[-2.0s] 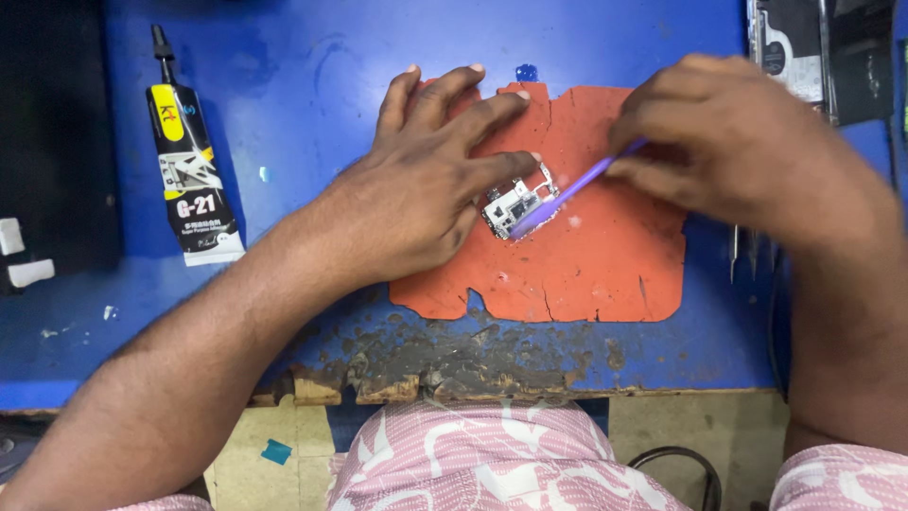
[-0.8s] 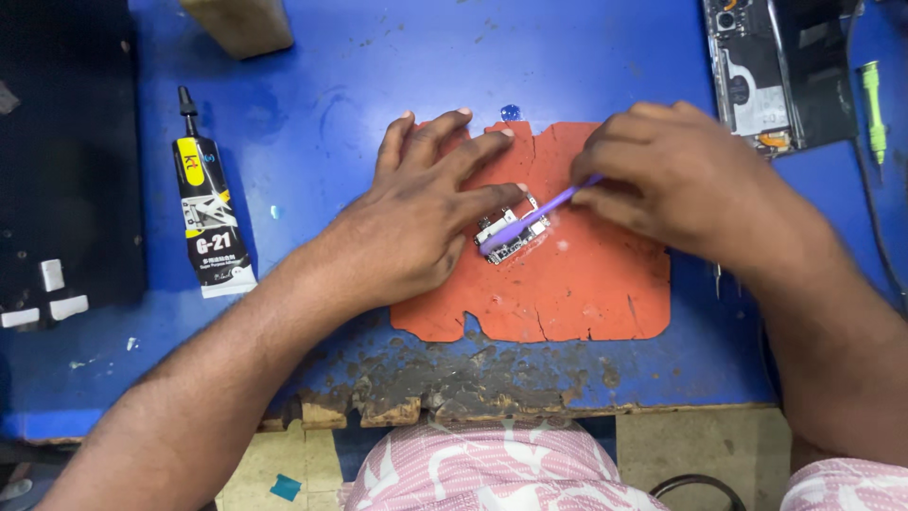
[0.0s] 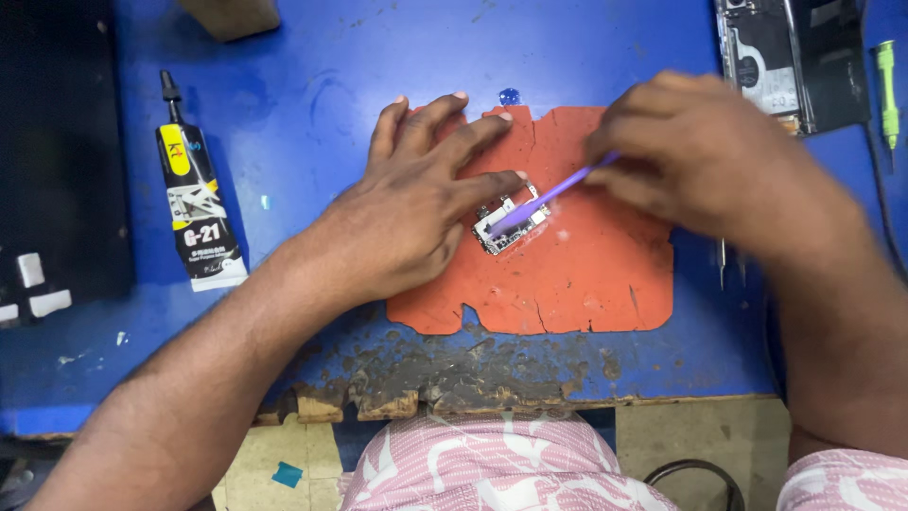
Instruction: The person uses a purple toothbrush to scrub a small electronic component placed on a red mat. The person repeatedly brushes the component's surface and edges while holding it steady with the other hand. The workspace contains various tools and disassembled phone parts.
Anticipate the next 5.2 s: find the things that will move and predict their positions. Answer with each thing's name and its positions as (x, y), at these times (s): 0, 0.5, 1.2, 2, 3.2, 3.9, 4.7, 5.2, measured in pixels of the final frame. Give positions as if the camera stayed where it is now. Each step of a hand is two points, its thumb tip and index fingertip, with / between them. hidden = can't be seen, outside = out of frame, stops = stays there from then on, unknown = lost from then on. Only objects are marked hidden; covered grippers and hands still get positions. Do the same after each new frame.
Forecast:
purple toothbrush: (549, 196) (550, 194) (532, 209) (547, 204) (537, 215) (530, 205) (543, 201) (556, 190)
right hand: (589, 193)/(585, 159) (596, 190)/(593, 159) (593, 199)/(591, 167) (597, 200)/(593, 168) (594, 204)/(597, 173) (595, 193)/(599, 165) (589, 198)/(586, 167) (597, 186)/(597, 160)

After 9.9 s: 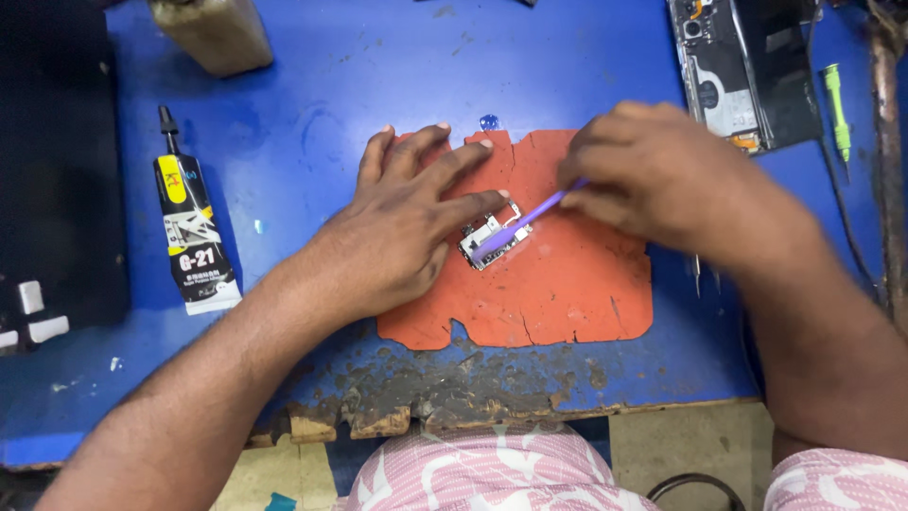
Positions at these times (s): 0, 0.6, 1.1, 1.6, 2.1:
purple toothbrush: (529, 217) (516, 229) (553, 205) (522, 225) (539, 206)

